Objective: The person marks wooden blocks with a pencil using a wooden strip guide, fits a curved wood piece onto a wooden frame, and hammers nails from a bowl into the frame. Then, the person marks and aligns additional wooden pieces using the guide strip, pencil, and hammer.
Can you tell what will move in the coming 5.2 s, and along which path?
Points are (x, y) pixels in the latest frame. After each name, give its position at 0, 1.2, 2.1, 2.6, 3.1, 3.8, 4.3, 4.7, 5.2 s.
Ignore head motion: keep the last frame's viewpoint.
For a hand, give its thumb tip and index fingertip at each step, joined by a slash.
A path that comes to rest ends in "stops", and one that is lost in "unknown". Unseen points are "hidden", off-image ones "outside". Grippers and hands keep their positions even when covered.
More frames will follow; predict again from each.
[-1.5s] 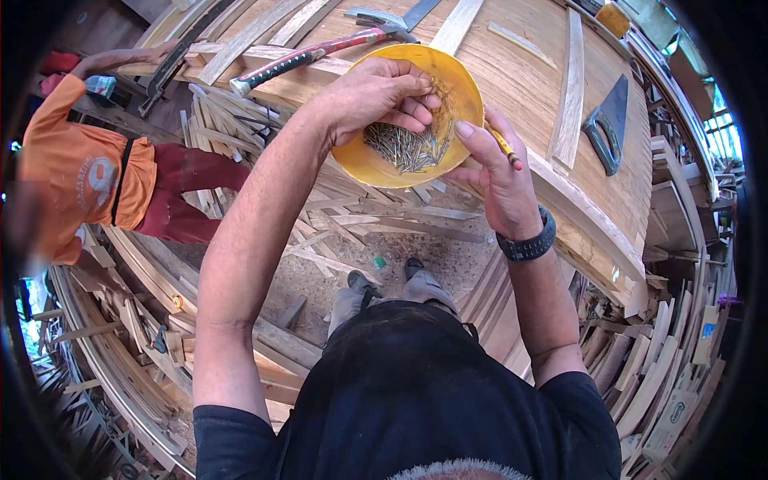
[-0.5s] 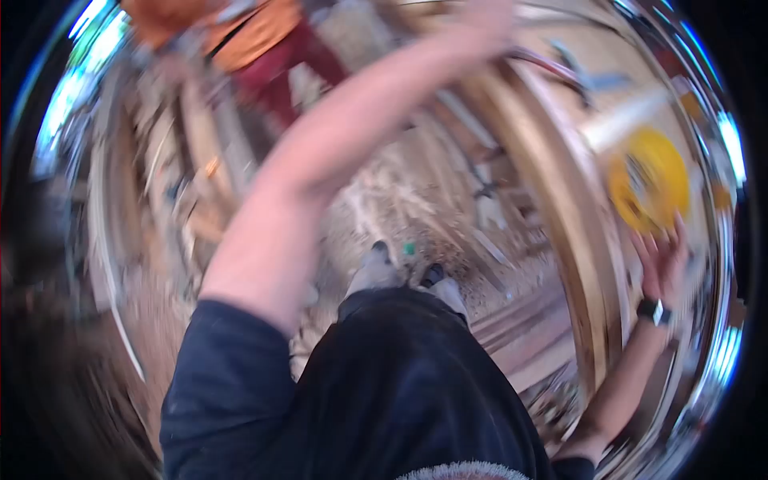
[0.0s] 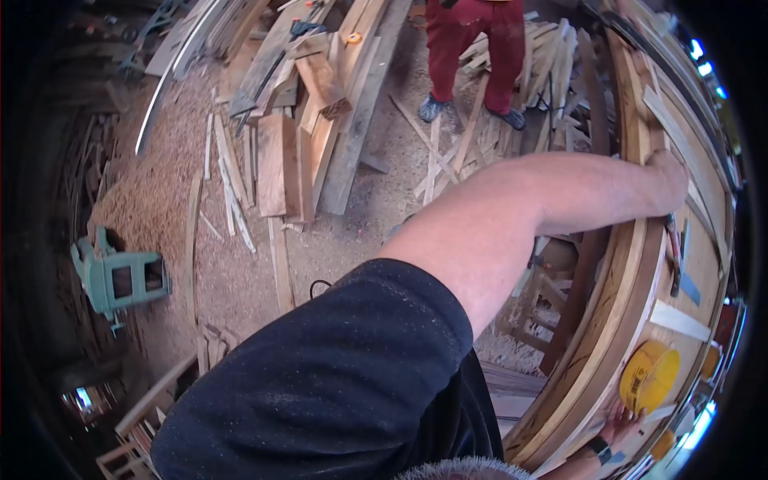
red-handled claw hammer: (674, 246) (479, 140) (285, 15) (274, 40) (283, 23) (283, 23) (283, 23) (283, 23) hidden
yellow pencil: hidden (464, 189) (311, 13) (291, 36) (327, 39) (320, 38) (346, 48) (343, 47) (336, 52)
thin wooden guide strip with block: (312, 48) (312, 48) (312, 48) (312, 48) (309, 49) (300, 50) (341, 49) (339, 52) (328, 52)
left hand: (672, 188)/(673, 166) (420, 145)/(420, 149) (277, 125)/(281, 124) (293, 94)/(297, 96) (294, 48)/(299, 51) (285, 62)/(288, 60) (303, 61)/(308, 60) (277, 69)/(281, 69) (288, 60)/(287, 59)
right hand: (645, 403)/(640, 396) (437, 169)/(473, 143) (302, 21)/(302, 17) (289, 36)/(289, 36) (312, 41)/(318, 43) (304, 44)/(309, 45) (331, 48)/(337, 44) (327, 48)/(335, 43) (321, 52)/(327, 50)

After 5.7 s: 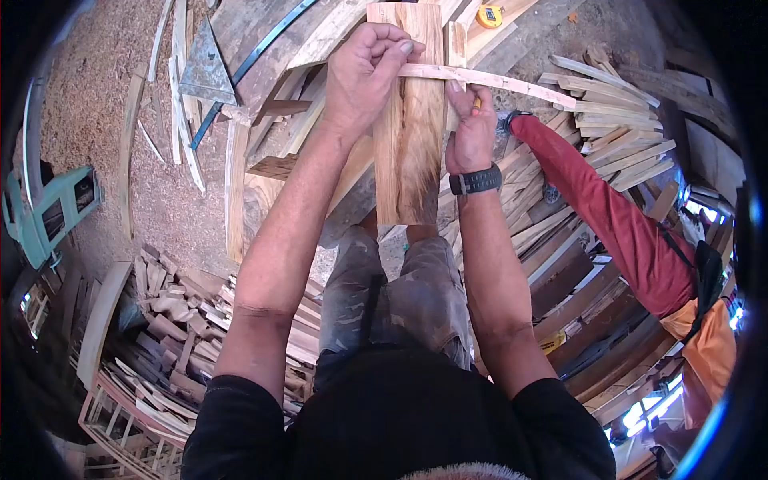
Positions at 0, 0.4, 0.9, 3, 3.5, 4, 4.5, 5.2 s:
red-handled claw hammer: hidden hidden hidden hidden (552, 216) (540, 243) (543, 223) (514, 126)
yellow pencil: (476, 104) (491, 102) (487, 103) hidden (536, 269) (523, 279) (534, 262) (525, 183)
left hand: (406, 42)/(407, 37) (411, 43)/(417, 48) (406, 36)/(404, 28) (428, 57)/(437, 49) (430, 62)/(438, 54) (434, 64)/(441, 54) (436, 67)/(447, 57) (433, 70)/(435, 19)
right hand: (452, 78)/(458, 65) (468, 82)/(472, 77) (464, 81)/(468, 75) outside (531, 231)/(521, 229) (512, 252)/(522, 257) (523, 235)/(530, 221) (511, 161)/(533, 124)

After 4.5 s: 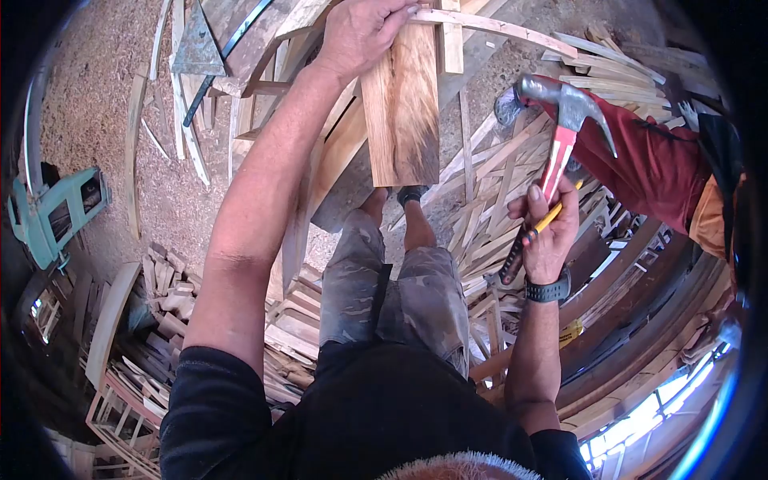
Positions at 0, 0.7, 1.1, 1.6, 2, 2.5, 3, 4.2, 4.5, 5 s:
red-handled claw hammer: (556, 168) (504, 53) (500, 43) (487, 40) (488, 42) (519, 52) (483, 43) (516, 58) (516, 61) (492, 30)
yellow pencil: (551, 216) (527, 110) (528, 102) (517, 97) (519, 99) (538, 111) (516, 101) (535, 117) (538, 121) (527, 94)
left hand: (414, 5)/outside (414, 13)/outside (412, 14)/outside (410, 13)/outside (409, 16)/outside (411, 16)/outside (416, 13)/(407, 12) (419, 20)/(412, 11) (404, 24)/(399, 9) (407, 22)/(404, 7)
right hand: (535, 184)/(541, 170) (507, 88)/(522, 42) (505, 81)/(513, 33) (496, 81)/(500, 35) (499, 79)/(504, 32) (517, 88)/(534, 51) (493, 86)/(498, 39) (514, 95)/(527, 57) (515, 101)/(530, 63) (503, 74)/(507, 24)

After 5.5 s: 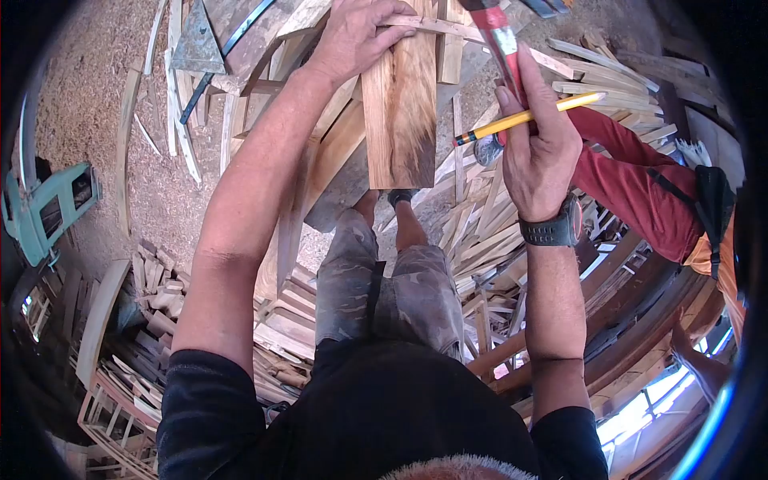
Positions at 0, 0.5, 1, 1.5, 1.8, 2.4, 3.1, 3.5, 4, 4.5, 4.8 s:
red-handled claw hammer: (505, 48) (485, 50) (511, 46) (488, 50) (491, 44) (510, 43) (508, 44) (493, 50) (496, 48) (515, 46) (498, 52)
yellow pencil: (529, 116) (517, 101) (531, 114) (519, 105) (522, 104) (532, 112) (531, 111) (522, 108) (524, 103) (535, 114) (525, 108)
right hand: (505, 90)/(519, 47) (499, 87)/(504, 45) (511, 82)/(527, 38) (502, 87)/(502, 45) (506, 81)/(511, 36) (505, 83)/(516, 39) (504, 84)/(516, 39) (503, 86)/(514, 45) (501, 84)/(510, 45) (510, 86)/(520, 42) (504, 89)/(509, 48)

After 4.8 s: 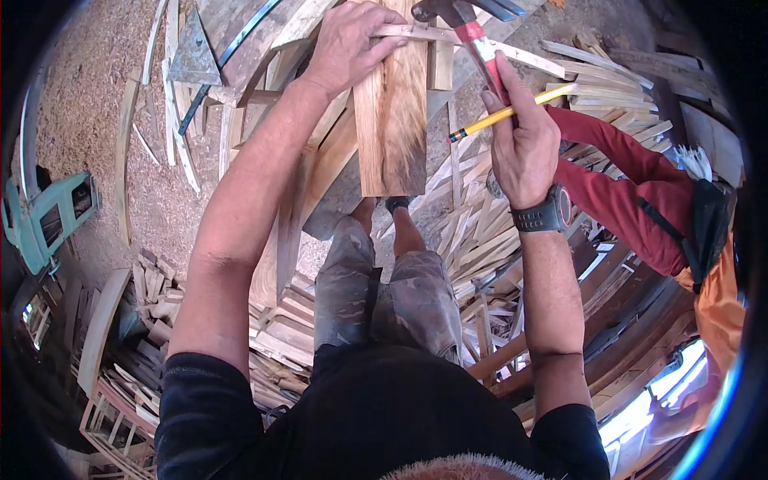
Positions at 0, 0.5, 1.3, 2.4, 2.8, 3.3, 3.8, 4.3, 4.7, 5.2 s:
red-handled claw hammer: (485, 58) (487, 56) (472, 56) (473, 55) (475, 53) (495, 61) (493, 53) (503, 60) (511, 67) (477, 58)
right hand: (491, 94)/(495, 53) (492, 94)/(502, 52) (487, 94)/(486, 53) (485, 91)/(488, 50) (489, 92)/(487, 52) (496, 94)/(510, 57) (495, 91)/(508, 47) (499, 94)/(517, 57) (507, 96)/(523, 62) (486, 96)/(487, 56)

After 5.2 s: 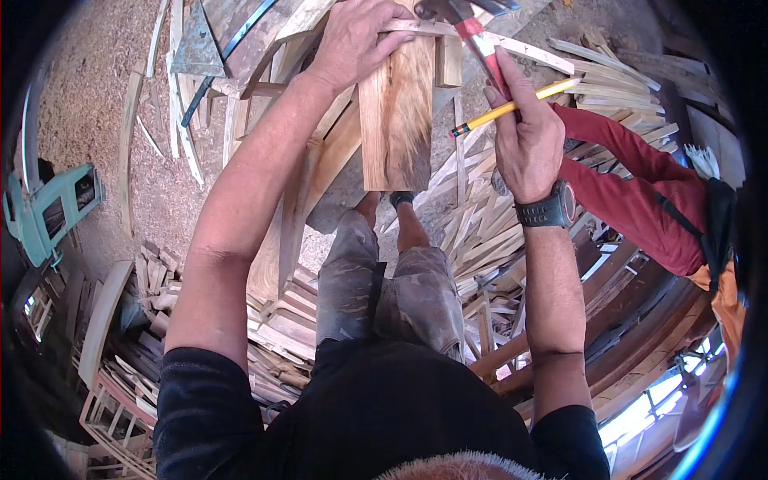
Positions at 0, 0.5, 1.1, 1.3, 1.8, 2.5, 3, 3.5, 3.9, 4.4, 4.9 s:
red-handled claw hammer: (485, 53) (517, 58) (589, 130) (587, 131) (583, 114) (586, 114) (534, 79) (553, 92) (563, 97) (563, 95) (544, 79)
yellow pencil: (515, 106) (531, 119) (582, 179) (582, 179) (578, 166) (581, 167) (543, 137) (554, 149) (560, 155) (561, 155) (549, 139)
thin wooden guide strip with block: (449, 29) (451, 28) (472, 15) (472, 10) (476, 24) (484, 29) (478, 39) (482, 40) (485, 35) (486, 34) (480, 38)
left hand: (411, 36)/(407, 17) (410, 28)/(406, 14) (407, 2)/(398, 18) (414, 4)/(405, 12) (421, 15)/(414, 18) (431, 18)/(424, 19) (443, 44)/(433, 27) (422, 33)/(419, 26) (424, 26)/(418, 27) (426, 23)/(420, 25) (439, 35)/(434, 21)
right hand: (494, 91)/(496, 50) (512, 95)/(529, 61) (573, 149)/(598, 130) (572, 151)/(596, 132) (568, 138)/(592, 115) (569, 137)/(595, 115) (526, 112)/(549, 81) (538, 123)/(560, 96) (548, 125)/(578, 101) (548, 125)/(577, 99) (533, 113)/(555, 83)

